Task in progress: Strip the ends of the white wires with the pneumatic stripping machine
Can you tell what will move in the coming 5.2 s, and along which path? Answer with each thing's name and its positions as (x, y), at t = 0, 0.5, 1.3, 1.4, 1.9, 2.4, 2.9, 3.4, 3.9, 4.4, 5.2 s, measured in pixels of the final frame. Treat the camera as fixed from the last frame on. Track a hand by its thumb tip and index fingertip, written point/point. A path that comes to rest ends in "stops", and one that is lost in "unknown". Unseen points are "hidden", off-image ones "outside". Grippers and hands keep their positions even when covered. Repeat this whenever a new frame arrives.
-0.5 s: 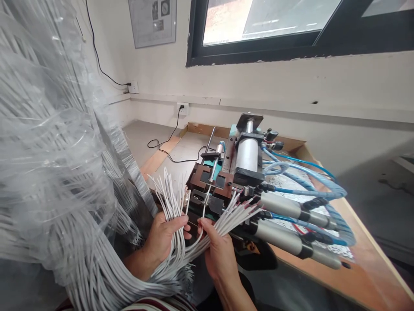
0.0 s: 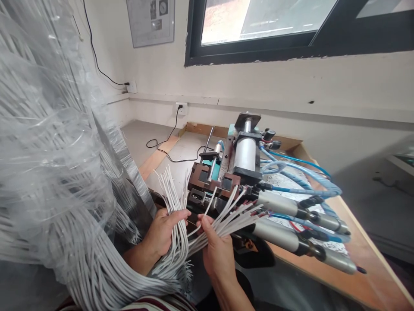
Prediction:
bundle of white wires: (179, 237) (181, 237) (180, 235) (179, 235) (172, 240) (158, 245) (171, 236) (174, 231) (173, 248) (171, 243) (171, 244)
bunch of stripped white wires: (225, 225) (220, 218) (221, 219) (222, 220) (221, 244) (215, 262) (226, 226) (229, 222) (201, 280) (201, 251) (201, 219)
left hand: (188, 212)/(189, 215) (191, 214)/(189, 215) (190, 214)/(187, 213) (189, 213)/(186, 213) (185, 213)/(188, 212) (171, 210)/(172, 215) (179, 204)/(180, 209) (182, 202)/(183, 206) (182, 206)/(183, 211) (175, 220)/(177, 218) (181, 223)/(182, 223)
right hand: (203, 218)/(200, 218) (200, 209)/(196, 210) (202, 208)/(202, 211) (203, 213)/(199, 215) (197, 246)/(192, 254) (190, 261)/(186, 271) (205, 218)/(200, 222) (206, 212)/(202, 216) (193, 268)/(198, 240) (177, 239)/(167, 265) (199, 226)/(193, 225)

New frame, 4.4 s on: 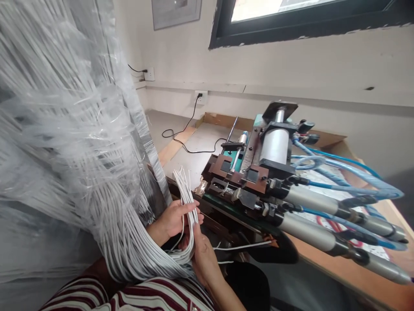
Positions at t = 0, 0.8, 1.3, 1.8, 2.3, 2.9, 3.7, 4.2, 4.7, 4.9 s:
bunch of stripped white wires: (225, 235) (224, 207) (226, 203) (225, 207) (226, 205) (229, 206) (236, 221) (239, 223) (241, 223) (237, 218)
left hand: (196, 205)/(198, 204) (204, 208)/(203, 208) (206, 211)/(204, 212) (209, 216)/(210, 215) (206, 209)/(202, 206) (211, 215)/(209, 213) (208, 215)/(205, 213) (205, 210)/(203, 212) (202, 206)/(199, 207) (203, 208)/(199, 209)
right hand: (197, 223)/(186, 245) (222, 213)/(215, 212) (226, 204)/(219, 206) (223, 206)/(217, 205) (226, 202)/(220, 202) (229, 196)/(222, 198) (227, 208)/(223, 212) (221, 210)/(216, 209) (222, 208)/(217, 211) (216, 207)/(209, 205)

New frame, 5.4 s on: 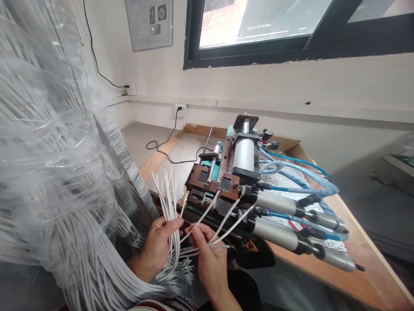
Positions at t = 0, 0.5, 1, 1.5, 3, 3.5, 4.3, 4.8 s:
bundle of white wires: (173, 240) (178, 237) (180, 237) (182, 231) (177, 247) (175, 243) (174, 246) (173, 248)
bunch of stripped white wires: (215, 237) (219, 231) (217, 230) (222, 223) (211, 225) (217, 224) (218, 229) (217, 228)
left hand: (182, 220)/(182, 218) (185, 217)/(185, 214) (188, 215)/(189, 213) (186, 207)/(189, 205) (188, 233)/(190, 231) (184, 222)/(185, 220) (187, 231)/(187, 230) (184, 231)/(183, 228)
right hand: (193, 227)/(189, 227) (202, 216)/(200, 223) (195, 225)/(191, 224) (205, 209)/(203, 213) (192, 221)/(187, 222) (205, 208)/(199, 210) (202, 218)/(197, 219) (199, 220)/(194, 221)

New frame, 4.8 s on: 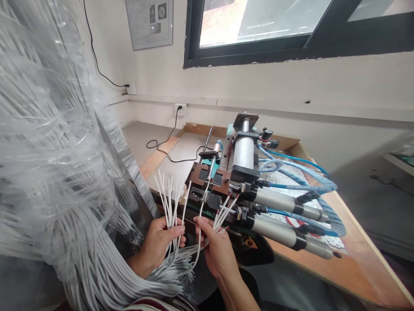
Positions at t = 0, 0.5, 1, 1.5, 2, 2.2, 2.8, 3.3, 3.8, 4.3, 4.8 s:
bundle of white wires: (173, 244) (172, 240) (175, 242) (174, 239) (174, 242) (173, 240) (171, 236) (175, 235) (176, 236) (173, 231) (176, 233)
bunch of stripped white wires: (216, 225) (220, 228) (214, 219) (218, 226) (205, 223) (218, 227) (216, 219) (220, 224) (219, 220) (219, 224) (214, 217)
left hand: (184, 228)/(183, 226) (180, 221)/(183, 221) (186, 228)/(184, 226) (182, 218)/(186, 219) (187, 227)/(183, 229) (185, 221)/(185, 227) (178, 212)/(179, 211) (183, 212)/(188, 213) (185, 215)/(184, 214) (176, 207)/(180, 207) (183, 215)/(184, 214)
right hand: (199, 217)/(194, 218) (202, 219)/(199, 222) (198, 211)/(193, 213) (203, 215)/(202, 223) (190, 219)/(185, 221) (199, 222)/(195, 221) (200, 212)/(195, 212) (203, 218)/(198, 218) (201, 213)/(198, 214) (204, 214)/(199, 214) (197, 209)/(193, 211)

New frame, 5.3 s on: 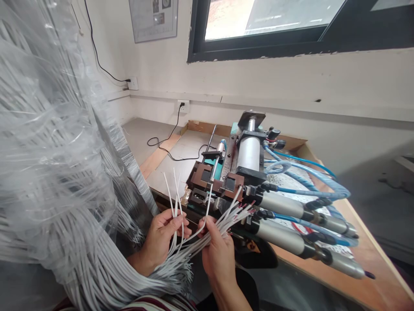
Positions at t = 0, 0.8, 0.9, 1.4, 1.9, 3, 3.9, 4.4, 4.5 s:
bundle of white wires: (176, 238) (174, 239) (174, 239) (173, 250) (167, 245) (175, 235) (174, 241) (176, 234) (176, 234)
bunch of stripped white wires: (222, 225) (222, 228) (222, 226) (212, 223) (218, 245) hidden (206, 223) (202, 218) (205, 219)
left hand: (183, 216)/(185, 216) (185, 220)/(186, 218) (182, 218)/(186, 217) (188, 234)/(194, 239) (171, 217)/(181, 224) (180, 221)/(187, 222) (180, 215)/(190, 218) (181, 211)/(190, 212) (180, 210)/(190, 211)
right hand: (207, 217)/(203, 225) (204, 219)/(199, 218) (205, 216)/(202, 217) (200, 212)/(194, 213) (200, 231)/(197, 234) unknown

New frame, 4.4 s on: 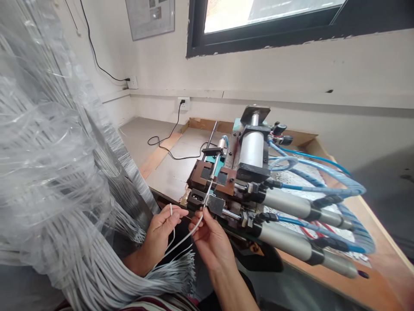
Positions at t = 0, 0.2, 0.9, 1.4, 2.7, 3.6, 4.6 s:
bundle of white wires: (172, 237) (172, 237) (136, 286) (136, 286) (136, 286) (94, 295) (54, 274)
bunch of stripped white wires: (201, 219) (203, 221) (201, 229) (197, 237) (202, 229) hidden hidden
plastic-wrapped white wire bundle: hidden hidden hidden hidden hidden (118, 176) (115, 185)
left hand: (178, 213)/(188, 213) (177, 212)/(188, 212) (180, 210)/(191, 214) (180, 213)/(189, 214) (176, 208)/(182, 212) (109, 248)/(114, 279) (76, 278)/(83, 301)
right hand: (204, 208)/(203, 212) (197, 216)/(189, 216) (201, 215)/(197, 216) (197, 225)/(193, 224) (202, 214)/(196, 215) unknown

